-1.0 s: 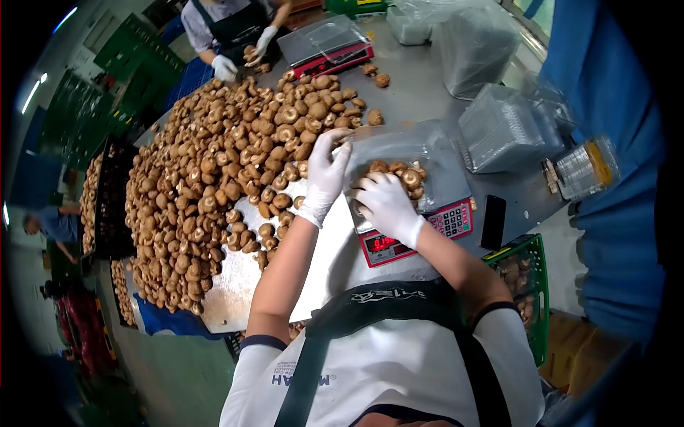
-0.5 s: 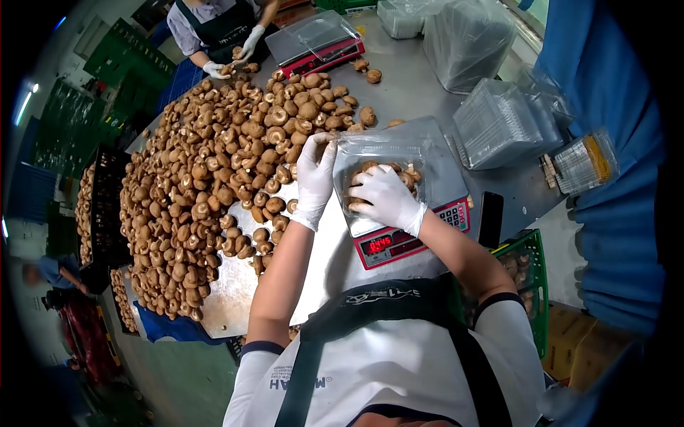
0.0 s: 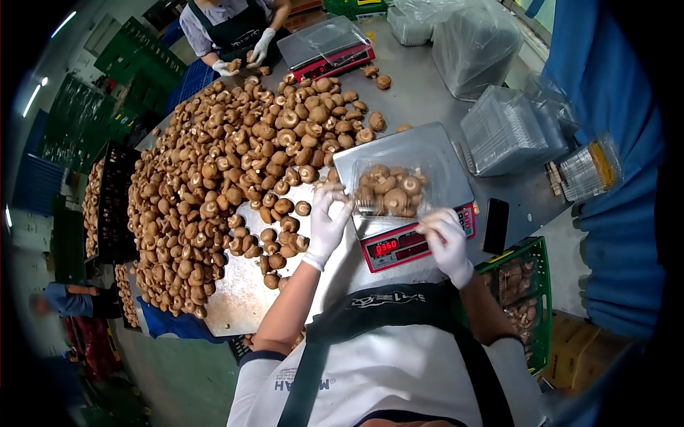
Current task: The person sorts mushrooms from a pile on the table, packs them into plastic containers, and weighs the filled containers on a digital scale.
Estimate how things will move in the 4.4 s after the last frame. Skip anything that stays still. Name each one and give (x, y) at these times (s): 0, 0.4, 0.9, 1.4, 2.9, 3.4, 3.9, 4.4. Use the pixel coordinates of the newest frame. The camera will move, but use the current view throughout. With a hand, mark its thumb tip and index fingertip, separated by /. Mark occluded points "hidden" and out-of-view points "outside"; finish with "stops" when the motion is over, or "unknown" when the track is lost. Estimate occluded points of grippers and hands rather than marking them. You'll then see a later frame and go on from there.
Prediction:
clear plastic clamshell container of mushrooms: (390, 192) (391, 188) (383, 182) stops
large brown mushroom with pale stem: (395, 200) (395, 200) (383, 183) (385, 184) (314, 260) stops
round brown mushroom: (299, 243) (299, 243) (299, 243) (299, 243) (262, 220) (389, 175) (394, 169) (394, 169)
left hand: (351, 202)/(343, 200) (352, 201)/(354, 207) (365, 203)/(360, 186) (370, 205)/(364, 186) (253, 225)/(253, 211) (309, 254)/(301, 228) (310, 253)/(308, 238) (318, 202)/(315, 188)
right hand: (428, 227)/(422, 227) (435, 195)/(432, 194) (388, 199)/(380, 196) (399, 187)/(392, 175) (316, 244)/(309, 223) (383, 190)/(379, 171) (455, 199)/(453, 181) (417, 199)/(413, 192)

